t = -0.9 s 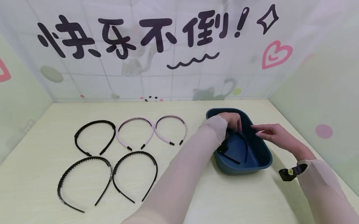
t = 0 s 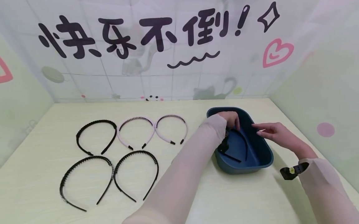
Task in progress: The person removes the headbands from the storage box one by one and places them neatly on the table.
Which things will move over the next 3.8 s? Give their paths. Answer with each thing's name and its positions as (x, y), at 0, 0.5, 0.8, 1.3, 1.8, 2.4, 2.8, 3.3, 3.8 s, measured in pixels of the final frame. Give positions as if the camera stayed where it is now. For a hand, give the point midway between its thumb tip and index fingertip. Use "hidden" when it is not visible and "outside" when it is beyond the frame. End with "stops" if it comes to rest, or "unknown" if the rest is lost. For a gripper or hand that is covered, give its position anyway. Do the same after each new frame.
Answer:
black toothed headband: (233, 144) (235, 146) (234, 144) (233, 142) (233, 134) (230, 128) (228, 129) (212, 132) (198, 140)
left hand: (227, 128) (229, 129) (229, 129) (230, 126) (232, 117) (227, 109) (225, 108) (210, 109) (198, 118)

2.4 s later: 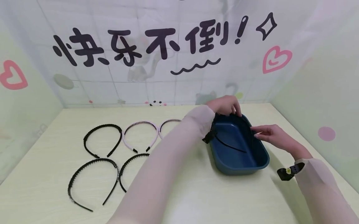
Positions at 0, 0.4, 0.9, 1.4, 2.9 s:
black toothed headband: (231, 131) (229, 132) (214, 135) (201, 142) hidden
left hand: (228, 112) (226, 112) (212, 113) (200, 121) unknown

